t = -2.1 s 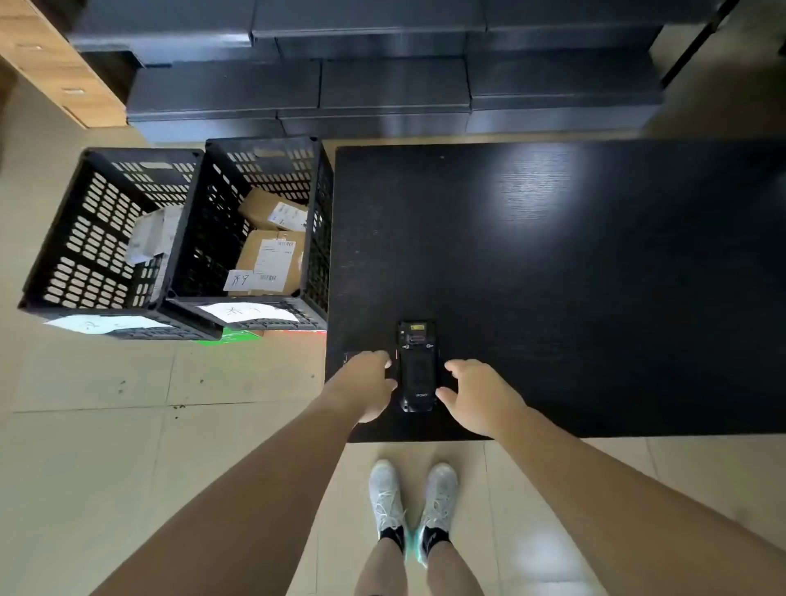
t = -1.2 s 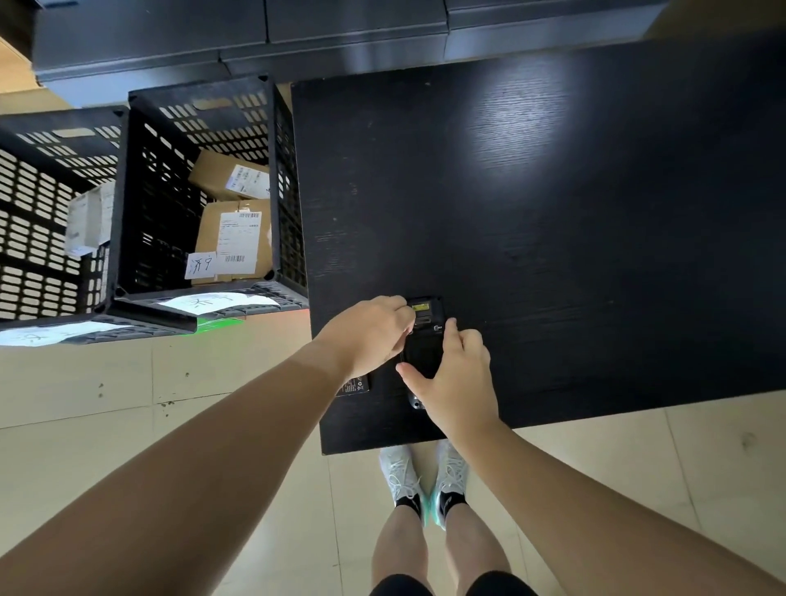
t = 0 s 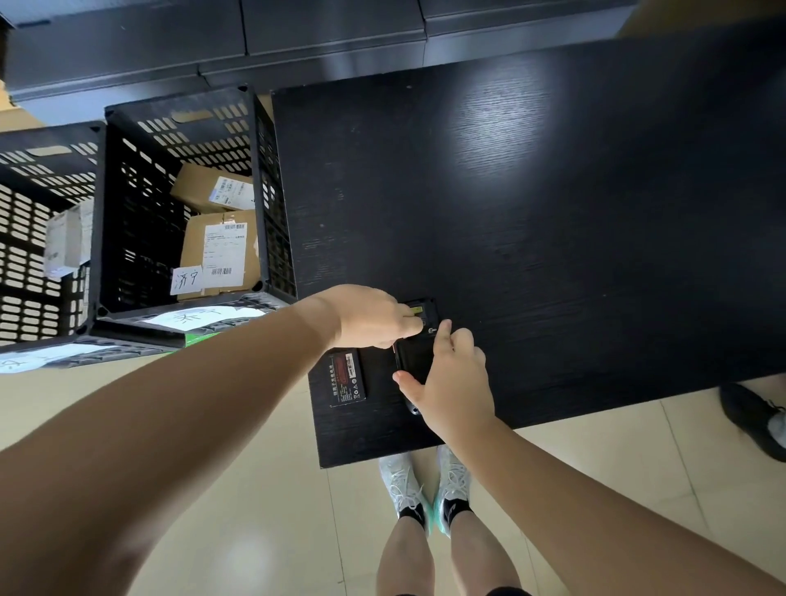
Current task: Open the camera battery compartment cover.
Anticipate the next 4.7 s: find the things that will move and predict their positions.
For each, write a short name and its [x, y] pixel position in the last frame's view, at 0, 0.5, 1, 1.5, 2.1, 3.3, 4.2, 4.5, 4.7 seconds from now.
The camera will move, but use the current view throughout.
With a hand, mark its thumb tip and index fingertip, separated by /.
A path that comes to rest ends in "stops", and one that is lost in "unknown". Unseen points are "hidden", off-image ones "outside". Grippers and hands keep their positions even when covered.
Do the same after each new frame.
black battery compartment cover: [418, 359] [418, 359] [418, 359] [418, 359] [418, 359] [418, 360] [421, 362] [450, 335] [505, 332]
left hand: [392, 326]/[397, 325] [393, 326]/[403, 322] [442, 364]/[395, 296] [439, 366]/[394, 297] [439, 366]/[395, 296] [451, 394]/[396, 334] [425, 379]/[387, 334] [443, 351]/[418, 306] [493, 346]/[478, 312]
right hand: [397, 365]/[452, 313] [396, 365]/[449, 311] [446, 327]/[441, 326] [440, 330]/[436, 327] [438, 321]/[420, 320] [427, 341]/[420, 329] [442, 355]/[444, 335] [468, 333]/[468, 315] [517, 330]/[522, 313]

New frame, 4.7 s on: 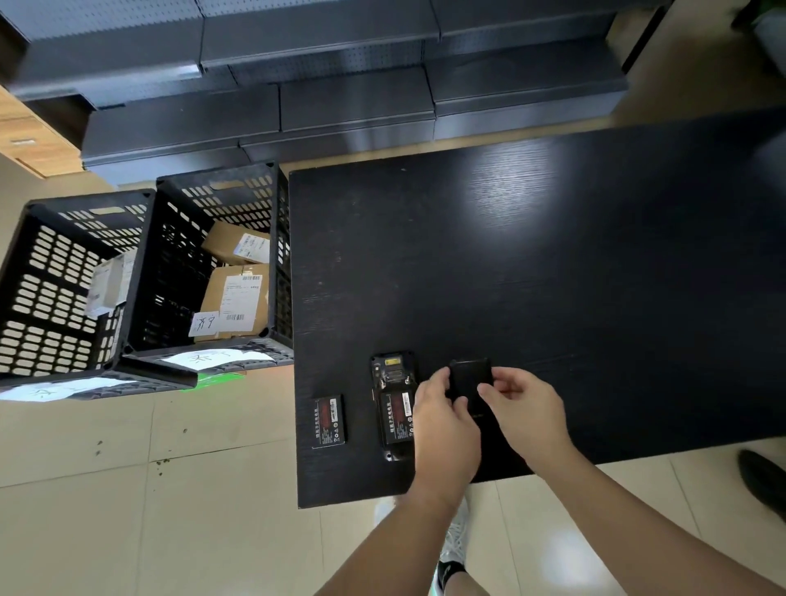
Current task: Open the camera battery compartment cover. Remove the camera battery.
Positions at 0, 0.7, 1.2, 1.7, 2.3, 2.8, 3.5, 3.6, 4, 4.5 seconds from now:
black battery compartment cover: [473, 386] [479, 403] [479, 411] stops
left hand: [458, 399]/[447, 366] [475, 416]/[451, 384] [386, 441]/[375, 409] [387, 449]/[376, 423] [390, 441]/[378, 425] [388, 430]/[399, 418] [391, 431]/[385, 422] [391, 432]/[386, 423] [393, 436]/[388, 425] [398, 436]/[394, 423]
right hand: [483, 385]/[489, 369] [491, 401]/[499, 382] [413, 438]/[417, 402] [418, 444]/[425, 416] [414, 426]/[418, 408] [414, 426]/[409, 413] [413, 425]/[417, 411] [415, 425]/[418, 412] [415, 431]/[417, 417] [426, 436]/[428, 416]

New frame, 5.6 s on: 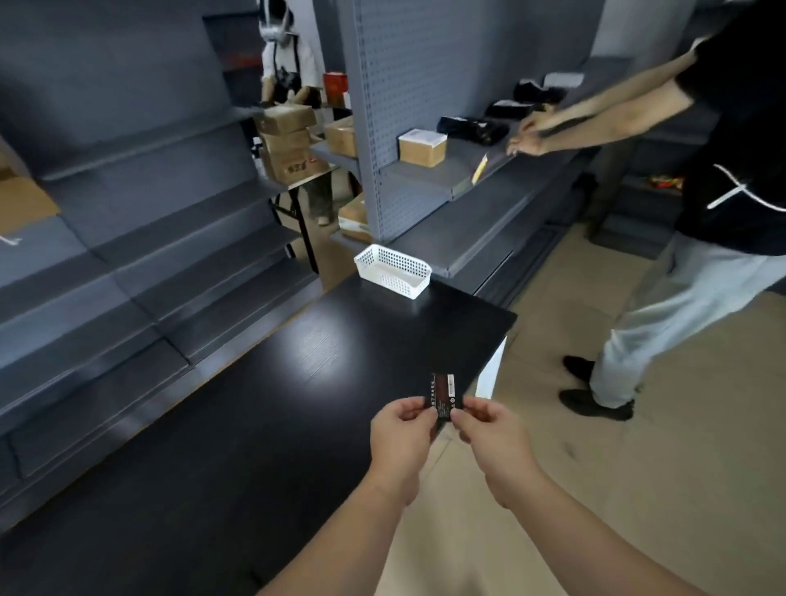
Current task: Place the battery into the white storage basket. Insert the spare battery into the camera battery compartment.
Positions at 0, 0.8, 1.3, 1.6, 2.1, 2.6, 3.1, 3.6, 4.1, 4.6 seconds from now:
black battery with red and white label: [443, 394] [528, 281] [500, 248] [478, 234] [432, 247] [411, 272] [411, 264] [414, 270] [414, 270] hidden
left hand: [434, 416]/[433, 405] [518, 292]/[517, 286] [497, 257]/[494, 253] [478, 242]/[474, 241] [437, 251]/[434, 248] [409, 274]/[414, 272] [411, 268]/[416, 263] [397, 254]/[392, 257] [407, 356]/[404, 361] outside
right hand: [454, 415]/[455, 402] [534, 291]/[538, 285] [509, 254]/[510, 249] [487, 238]/[485, 232] [443, 251]/[439, 249] [415, 269]/[416, 271] [418, 263]/[417, 266] [422, 225]/[421, 227] [408, 316]/[397, 321] [392, 547]/[380, 556]

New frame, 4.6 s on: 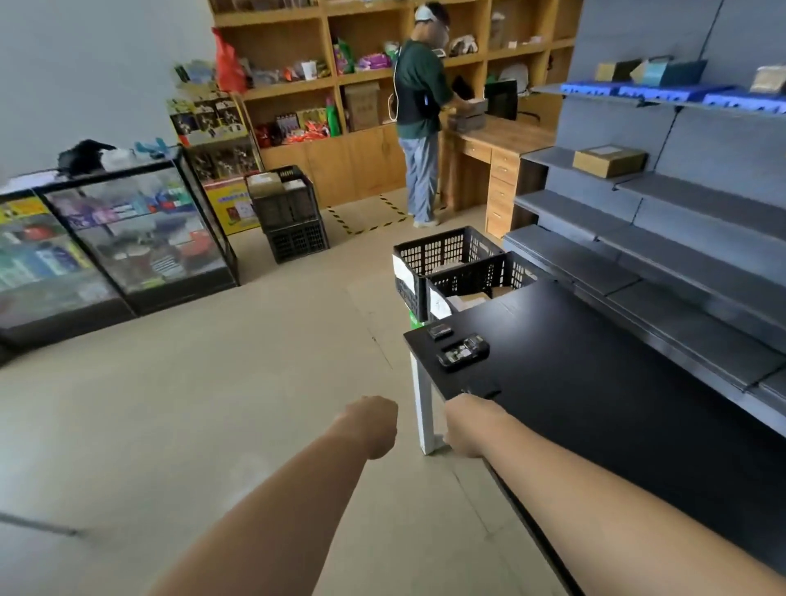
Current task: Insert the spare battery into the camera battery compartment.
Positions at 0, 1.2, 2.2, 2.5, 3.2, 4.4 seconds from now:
black battery with red and white label: [440, 332] [440, 332] [440, 330] [441, 329] [456, 345] [457, 345]
left hand: [383, 425]/[383, 423] [420, 300]/[424, 301] [431, 317]/[433, 324] [431, 320]/[438, 326] [444, 343]/[454, 343] [445, 344]/[454, 342]
right hand: [460, 435]/[459, 431] [447, 308]/[452, 311] [439, 332]/[448, 339] [439, 328]/[446, 337] [452, 350]/[461, 352] [456, 356]/[464, 356]

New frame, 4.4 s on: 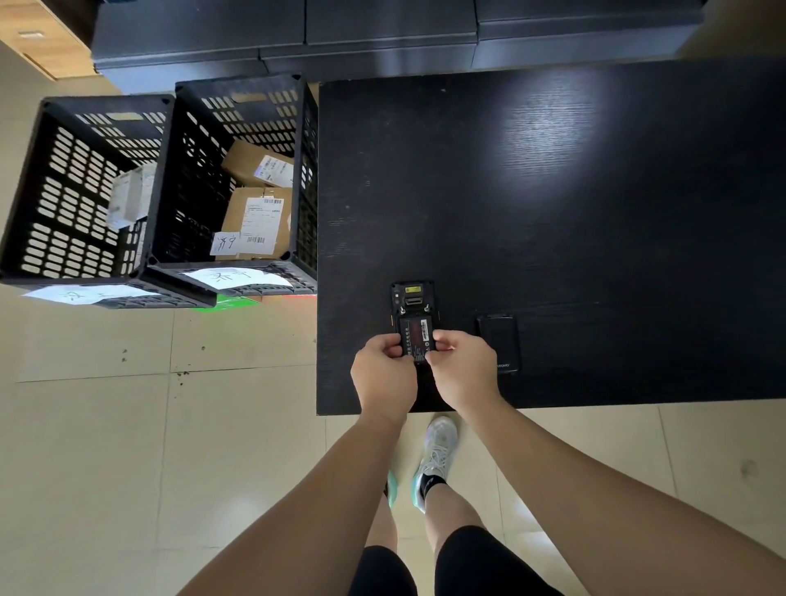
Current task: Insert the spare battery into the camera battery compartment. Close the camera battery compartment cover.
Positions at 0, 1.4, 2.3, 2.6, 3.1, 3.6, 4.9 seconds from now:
black battery compartment cover: [500, 343] [495, 338] [494, 334] [432, 333] [416, 340] stops
left hand: [403, 358]/[404, 337] [453, 351]/[450, 324] [488, 340]/[463, 322] [423, 343]/[407, 322] [408, 346]/[394, 326] [407, 349]/[394, 329] [403, 348]/[398, 316]
right hand: [436, 351]/[433, 334] [490, 343]/[501, 326] [507, 342]/[520, 330] [446, 344]/[457, 332] [433, 343]/[442, 334] [432, 346]/[440, 337] [430, 343]/[431, 314]

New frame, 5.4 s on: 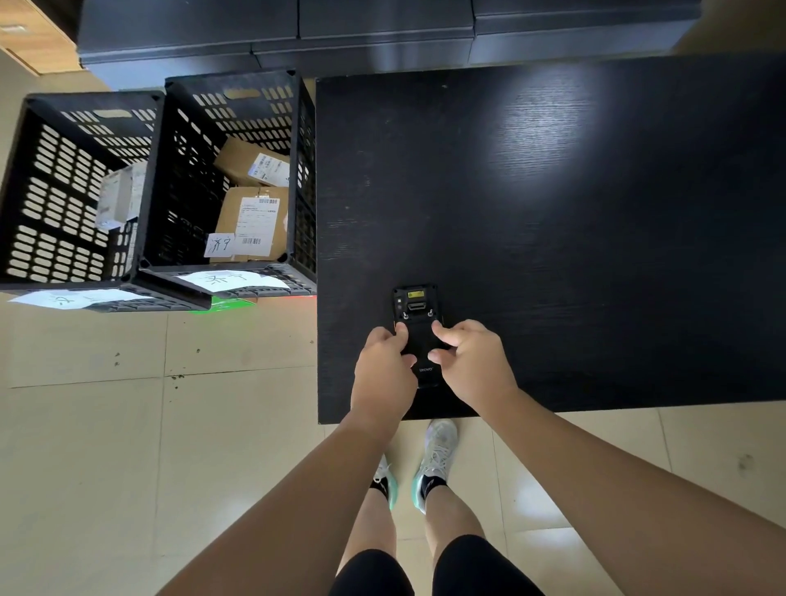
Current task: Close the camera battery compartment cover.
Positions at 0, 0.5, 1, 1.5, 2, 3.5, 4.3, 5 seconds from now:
left hand: [405, 353]/[400, 322] [435, 357]/[397, 317] [432, 359]/[395, 318] [432, 360]/[395, 319] [431, 358]/[396, 319] [404, 312]/[404, 306] [397, 310]/[397, 313] [413, 334]/[395, 321]
right hand: [437, 347]/[434, 321] [441, 302]/[439, 301] [433, 310]/[427, 309] [435, 310]/[436, 311] [434, 310]/[439, 312] [425, 338]/[442, 330] [423, 339]/[441, 331] [426, 333]/[446, 327]

